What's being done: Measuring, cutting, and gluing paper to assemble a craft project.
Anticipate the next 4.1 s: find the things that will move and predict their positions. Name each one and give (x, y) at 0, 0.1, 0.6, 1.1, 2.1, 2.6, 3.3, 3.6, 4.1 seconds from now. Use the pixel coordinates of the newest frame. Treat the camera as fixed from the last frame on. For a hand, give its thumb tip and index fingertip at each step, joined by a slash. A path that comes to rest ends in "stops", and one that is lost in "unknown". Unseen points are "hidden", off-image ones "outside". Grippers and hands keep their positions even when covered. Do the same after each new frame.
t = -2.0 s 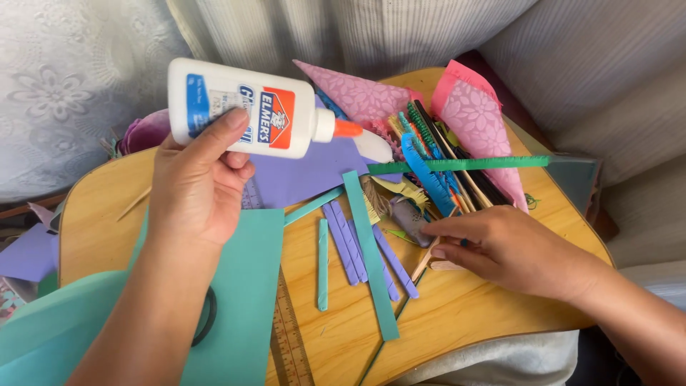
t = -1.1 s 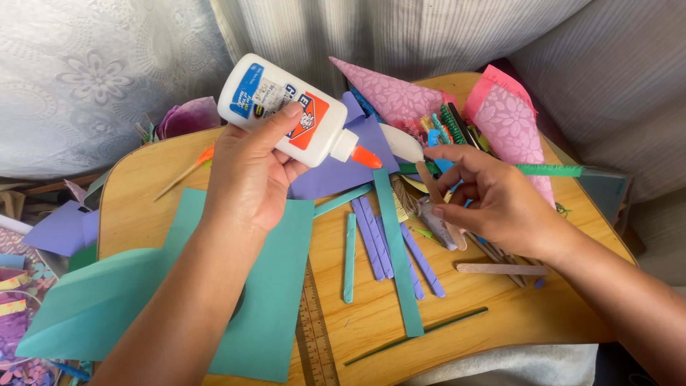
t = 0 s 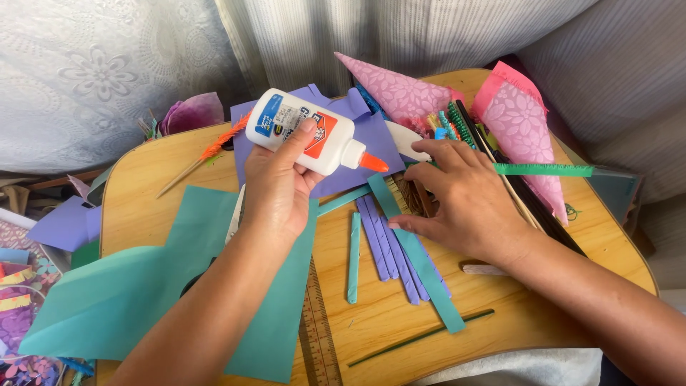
white Elmer's glue bottle: (307, 133) (306, 132) (307, 127) (283, 87) (308, 99) (309, 100) (313, 102) (314, 103) (320, 106)
long teal paper strip: (415, 252) (414, 253) (434, 233) (456, 243) (441, 247) stops
plain wooden popsicle stick: (424, 200) (418, 201) hidden hidden (419, 175) stops
left hand: (311, 123)/(305, 116) (311, 123)/(303, 115) (315, 116)/(298, 112) (301, 104)/(281, 81) (340, 130)/(325, 114) (345, 132)/(331, 118) (352, 136)/(340, 121) (354, 138)/(342, 127) (359, 140)/(347, 130)
right hand: (393, 227)/(407, 177) (387, 230)/(399, 178) (399, 193)/(403, 186) (412, 207)/(411, 171) (416, 229)/(402, 195) (416, 234)/(402, 193) (416, 234)/(402, 195) (417, 233)/(408, 213) (417, 232)/(410, 215)

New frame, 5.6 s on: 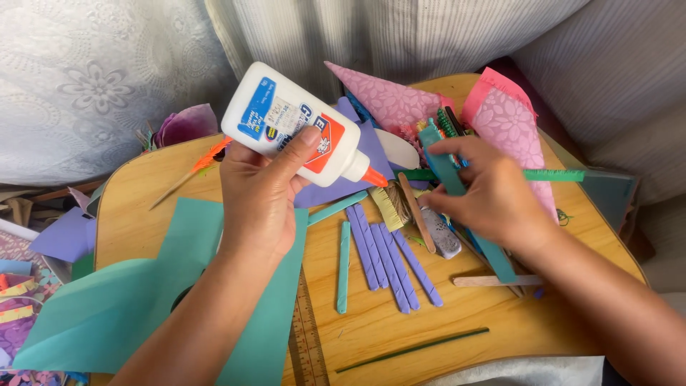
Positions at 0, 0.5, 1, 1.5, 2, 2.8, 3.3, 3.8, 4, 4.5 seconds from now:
white Elmer's glue bottle: (297, 127) (288, 126) (274, 112) (286, 115) (280, 115) (296, 126) (322, 129) (295, 125) (301, 131) (305, 146)
long teal paper strip: (465, 204) (449, 208) (447, 203) (445, 208) (445, 209) (446, 218) (453, 209) (453, 209) (451, 211) (444, 212)
left hand: (312, 135)/(294, 115) (307, 134)/(290, 115) (313, 138)/(298, 117) (335, 154)/(321, 139) (334, 153)/(321, 140) (356, 168)/(334, 159) (292, 143)/(310, 101) (300, 152)/(309, 143) (307, 161)/(314, 156) (320, 184)/(340, 167)
right hand: (425, 198)/(431, 153) (412, 205)/(410, 152) (416, 217)/(420, 148) (412, 223)/(416, 154) (415, 222)/(418, 153) (411, 222)/(414, 154) (418, 210)/(425, 145) (420, 210)/(429, 143) (417, 211)/(426, 145) (414, 217)/(425, 151)

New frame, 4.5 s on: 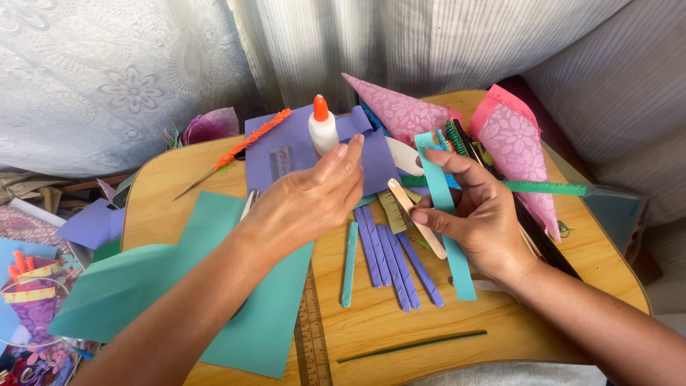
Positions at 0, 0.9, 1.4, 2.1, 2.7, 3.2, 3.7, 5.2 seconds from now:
long teal paper strip: (446, 214) (421, 248) (415, 262) (410, 270) (405, 275) (402, 280) (409, 281) (416, 287)
plain wooden popsicle stick: (417, 219) (351, 212) (361, 227) (365, 240) (369, 249) (369, 251) (372, 253) (379, 251)
left hand: (332, 183)/(351, 168) (354, 218)/(372, 211) (358, 237)/(379, 222) (366, 247)/(371, 240) (375, 247)/(377, 242) (376, 247)/(377, 241) (380, 251)/(380, 247) (381, 256)/(380, 223)
right hand: (418, 218)/(430, 157) (417, 231)/(413, 197) (408, 244)/(421, 227) (406, 253)/(415, 235) (402, 262)/(412, 244) (402, 266)/(409, 246) (403, 255)/(417, 243) (405, 252)/(402, 212)

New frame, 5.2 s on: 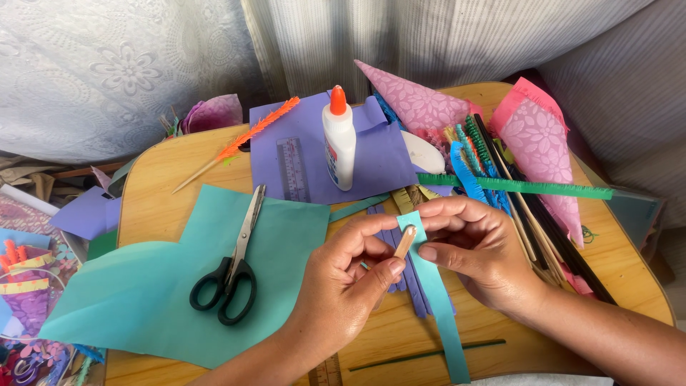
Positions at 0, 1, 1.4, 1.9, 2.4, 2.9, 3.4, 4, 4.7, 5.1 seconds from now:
long teal paper strip: (436, 295) (442, 296) (446, 295) (443, 297) (445, 298) (446, 298) (447, 299) (450, 299) stops
left hand: (401, 262)/(400, 225) (404, 265)/(408, 231) (406, 266)/(412, 230) (400, 265)/(408, 230) (388, 261)/(408, 232) (383, 258)/(408, 233) (387, 259)/(411, 234) (397, 267)/(416, 241) (396, 270)/(414, 254) (400, 274)/(408, 246)
right hand: (424, 257)/(422, 214) (419, 248)/(426, 207) (421, 247)/(430, 206) (422, 247)/(434, 206) (422, 248)/(433, 200) (424, 250)/(434, 198) (425, 244)/(435, 196) (425, 246)/(432, 199) (425, 254)/(421, 229) (427, 253)/(423, 229)

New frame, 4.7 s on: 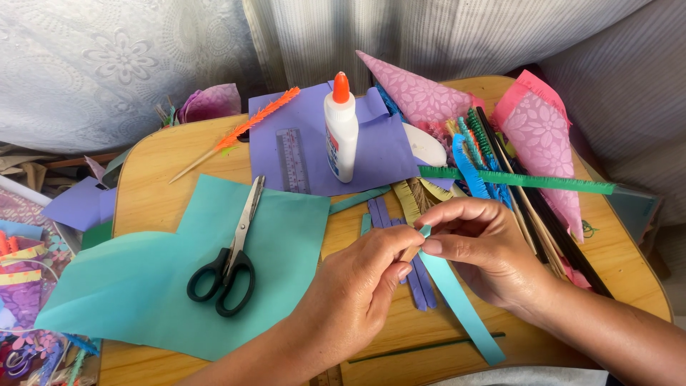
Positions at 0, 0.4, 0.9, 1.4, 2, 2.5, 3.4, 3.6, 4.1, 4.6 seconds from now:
long teal paper strip: (453, 294) (456, 292) (459, 290) (469, 291) (483, 271) (482, 281) (437, 229) (476, 280) (473, 278) (478, 274)
left hand: (399, 263)/(418, 246) (403, 266)/(412, 238) (401, 264)/(419, 239) (413, 267)/(412, 239) (439, 224)/(442, 211) (438, 217)/(442, 226) (431, 232)/(434, 230) (439, 229)/(436, 228) (429, 232)/(431, 226) (427, 228)/(434, 226)
right hand: (428, 247)/(423, 222) (429, 246)/(426, 222) (430, 247)/(428, 222) (427, 249)/(434, 209) (448, 223)/(465, 171) (439, 231)/(464, 175) (435, 237)/(461, 183) (439, 234)/(465, 177) (437, 237)/(457, 178) (439, 232)/(457, 172)

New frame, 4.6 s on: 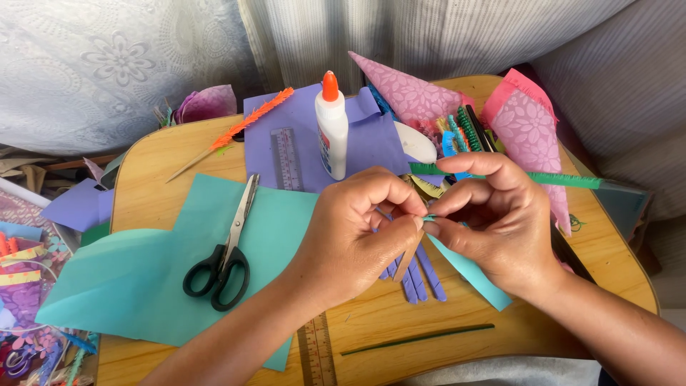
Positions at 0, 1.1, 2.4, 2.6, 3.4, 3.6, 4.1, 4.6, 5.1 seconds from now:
long teal paper strip: (464, 266) (475, 259) (462, 258) (450, 262) (445, 259) (445, 259) (435, 270) (436, 276) (431, 280)
plain wooden popsicle stick: (409, 252) (416, 262) (427, 216) hidden hidden hidden hidden (404, 222) (405, 224)
left hand: (414, 221)/(421, 220) (427, 209)/(423, 215) (421, 219)/(435, 190) (408, 222)/(441, 191) (412, 219)/(441, 200) (414, 221)/(440, 201) (412, 219)/(436, 202) (419, 220)/(422, 207) (419, 222)/(416, 207)
right hand: (428, 227)/(444, 168) (440, 219)/(448, 168) (453, 194)/(476, 151) (450, 194)/(469, 153) (449, 206)/(446, 191) (449, 208)/(446, 193) (446, 210)/(449, 192) (446, 212)/(448, 193) (448, 218)/(440, 205)

